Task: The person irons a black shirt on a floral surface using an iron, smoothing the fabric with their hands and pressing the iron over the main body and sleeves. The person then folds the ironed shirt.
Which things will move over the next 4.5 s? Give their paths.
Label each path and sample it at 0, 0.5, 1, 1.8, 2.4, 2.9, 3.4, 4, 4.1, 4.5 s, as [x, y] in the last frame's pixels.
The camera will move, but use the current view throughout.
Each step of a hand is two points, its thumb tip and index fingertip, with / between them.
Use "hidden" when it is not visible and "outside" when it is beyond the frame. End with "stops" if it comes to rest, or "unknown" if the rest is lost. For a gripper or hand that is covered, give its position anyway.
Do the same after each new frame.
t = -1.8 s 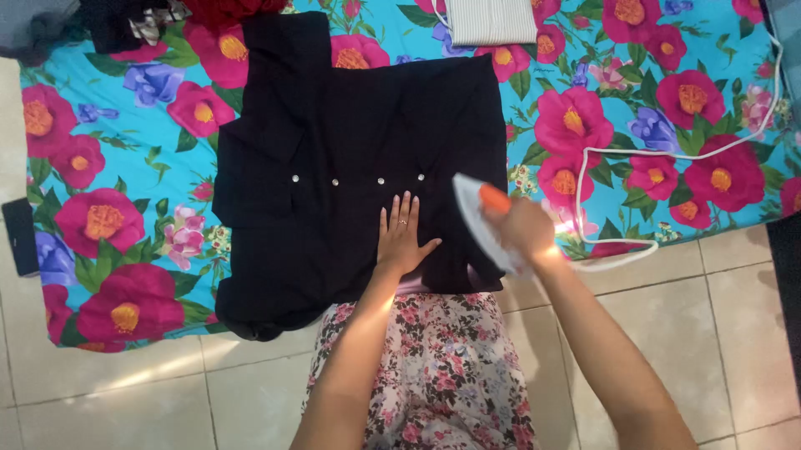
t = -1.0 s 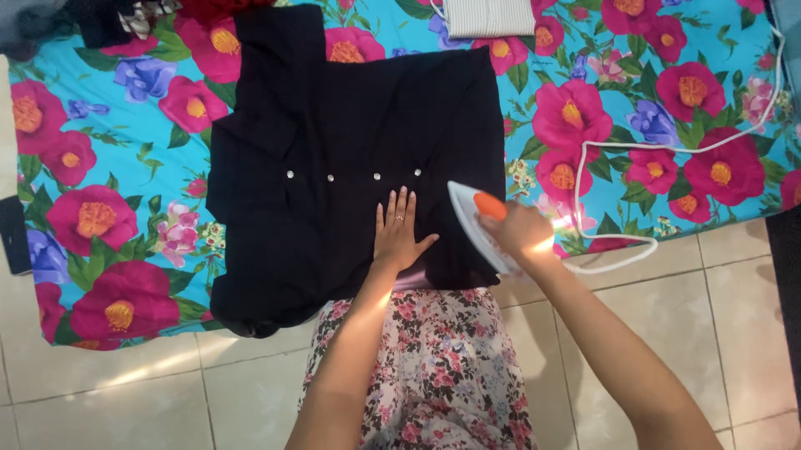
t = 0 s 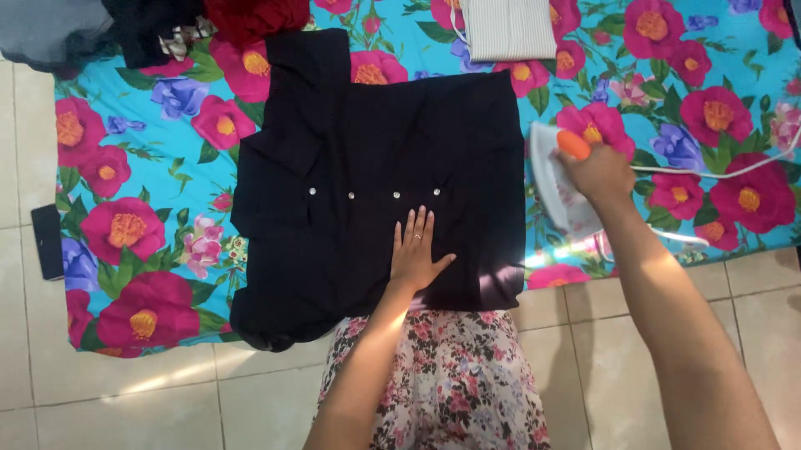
white and orange iron: [567, 179] [586, 156] [584, 175] stops
black buttoned shirt: [378, 194] [378, 194] [379, 184] [341, 223] [394, 258] [505, 140] [504, 197] outside outside [424, 76]
left hand: [454, 257]/[428, 212] [442, 186]/[433, 163] [498, 181]/[505, 166] [432, 233]/[426, 237] [398, 361]/[390, 325] [140, 121]/[108, 109] [183, 222]/[169, 187] outside outside [288, 213]/[285, 206]
right hand: [557, 155]/[590, 156] [545, 167]/[559, 149] [507, 180]/[527, 174] [446, 243]/[436, 245] [544, 158]/[524, 157] outside/[789, 8] outside outside outside [536, 196]/[525, 181]

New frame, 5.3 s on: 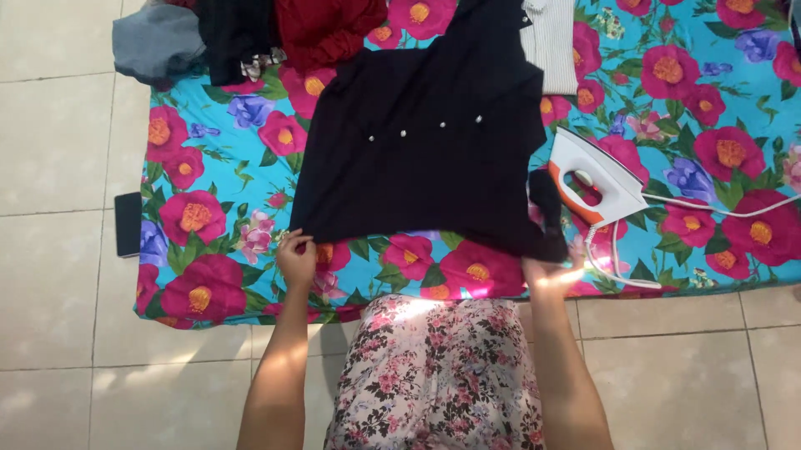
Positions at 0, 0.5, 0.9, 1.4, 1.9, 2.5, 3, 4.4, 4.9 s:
white and orange iron: [596, 179] [596, 179] [596, 179] [582, 164] [553, 178] [506, 188] [487, 167] [477, 175] [453, 199]
black buttoned shirt: [425, 144] [426, 155] [425, 154] [417, 152] [412, 152] [416, 155] [419, 151] [414, 155] [412, 154]
left hand: [309, 238]/[308, 236] [311, 249]/[289, 245] [310, 176]/[302, 191] [294, 170]/[288, 186] [291, 215]/[282, 226] [294, 207]/[286, 227] [304, 160]/[298, 163] [300, 213]/[293, 220] [295, 225]/[293, 224]
right hand: [567, 241]/[562, 228] [564, 292]/[576, 290] [524, 201]/[538, 205] [547, 185]/[558, 172] [542, 165]/[567, 181] [486, 186]/[512, 182] [468, 161]/[497, 157] [461, 161]/[493, 163] [436, 194]/[462, 191]

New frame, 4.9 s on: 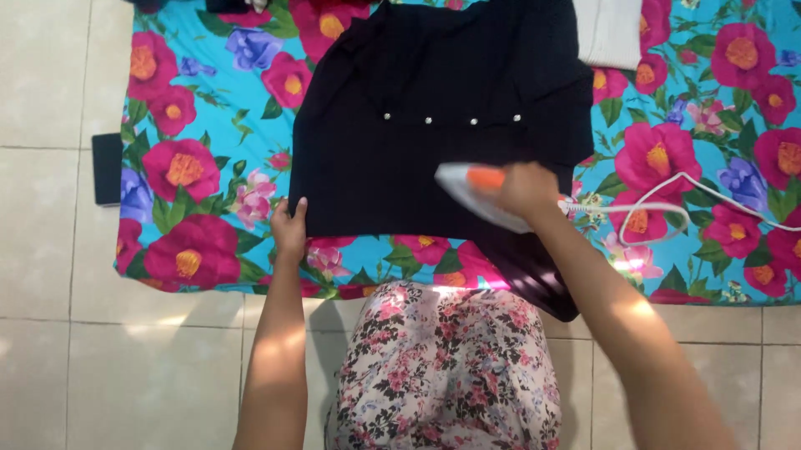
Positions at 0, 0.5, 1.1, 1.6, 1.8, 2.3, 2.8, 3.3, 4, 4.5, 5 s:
white and orange iron: [491, 196] [467, 226] [445, 223] [404, 219] [389, 208] [356, 181] [345, 175] [343, 208] [507, 215] [442, 161] [478, 218]
left hand: [304, 200]/[302, 198] [300, 207]/[295, 212] [301, 209]/[296, 216] [300, 208]/[297, 214] [299, 208]/[298, 215] [301, 209]/[301, 219] [299, 205]/[300, 217] [297, 228]/[283, 220] [335, 213]/[323, 197] [371, 210]/[348, 183] [371, 209]/[348, 182]
right hand: [472, 190]/[500, 186] [444, 232]/[474, 217] [418, 229]/[448, 217] [379, 228]/[409, 212] [363, 210]/[394, 196] [332, 186]/[360, 172] [327, 187]/[348, 168] [314, 220]/[347, 201] [477, 200]/[506, 204] [418, 156]/[448, 151] [457, 208]/[487, 209]

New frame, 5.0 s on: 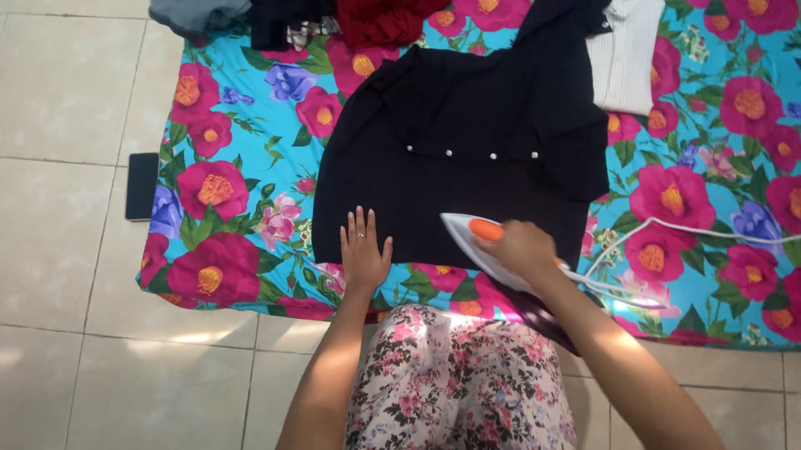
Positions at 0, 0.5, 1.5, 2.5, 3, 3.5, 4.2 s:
white and orange iron: [494, 251] [583, 235] [575, 225] [561, 249] [529, 271] [534, 222] [533, 209]
left hand: [389, 239]/[368, 211] [387, 244]/[366, 215] [391, 242]/[370, 213] [389, 245]/[368, 217] [410, 242]/[392, 213] [423, 246]/[411, 215] [421, 247]/[411, 216]
right hand: [474, 240]/[503, 243] [566, 215]/[600, 216] [563, 198]/[602, 208] [547, 237]/[577, 241] [514, 269]/[540, 264] [519, 209]/[547, 203] [514, 184]/[544, 188]

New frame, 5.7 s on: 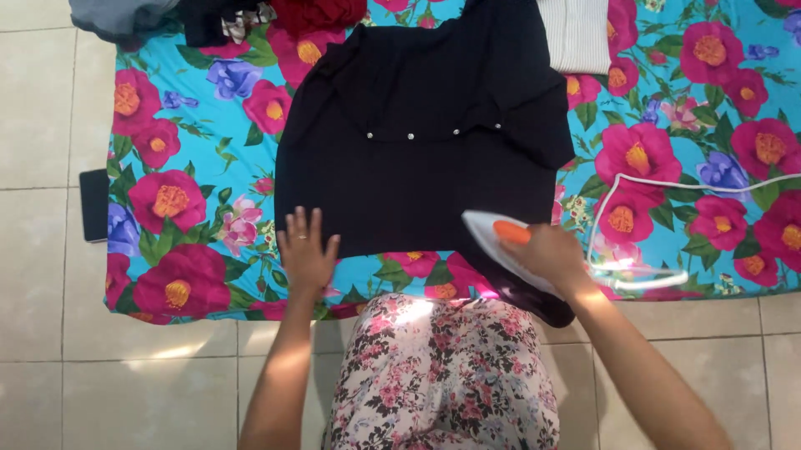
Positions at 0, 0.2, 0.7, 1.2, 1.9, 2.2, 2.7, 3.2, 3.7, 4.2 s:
white and orange iron: [516, 250] [522, 219] [465, 247] [445, 220] [386, 214] [361, 235] [338, 234] [326, 181] [328, 174] [325, 172]
left hand: [337, 237]/[315, 208] [326, 239]/[300, 214] [294, 230]/[285, 237] [281, 236]/[281, 241] [280, 237]/[284, 245] [277, 237]/[282, 246] [277, 239]/[286, 250] stops
right hand: [502, 237]/[529, 236] [502, 212]/[538, 204] [442, 254]/[469, 242] [421, 221]/[451, 212] [362, 215]/[396, 203] [338, 245]/[361, 222] [315, 244]/[344, 219] [300, 182]/[329, 166] [306, 181]/[336, 164] [304, 171]/[330, 155]

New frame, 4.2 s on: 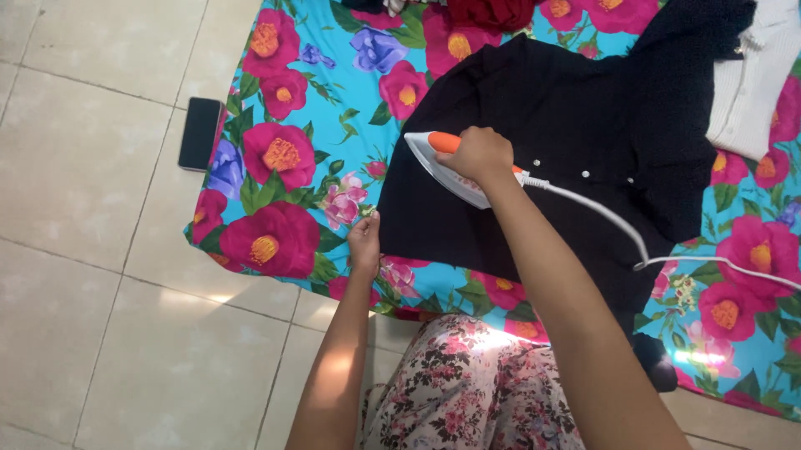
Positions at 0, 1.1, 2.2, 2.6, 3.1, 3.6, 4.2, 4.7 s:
white and orange iron: [457, 166] [478, 183] [454, 218] [443, 206] [589, 284] [587, 313] [659, 270] [630, 256]
left hand: [374, 215]/[381, 225] [371, 214]/[378, 224] [371, 212]/[377, 223] [367, 213]/[378, 223] [361, 211]/[370, 218] [380, 221]/[371, 222] [368, 217]/[361, 219] [368, 216]/[362, 217]
right hand: [438, 158]/[465, 151] [454, 166]/[485, 162] [427, 218]/[461, 208] [416, 203]/[450, 188] [570, 279]/[602, 280] [572, 305]/[597, 305] [642, 263]/[675, 265] [615, 248]/[644, 248]

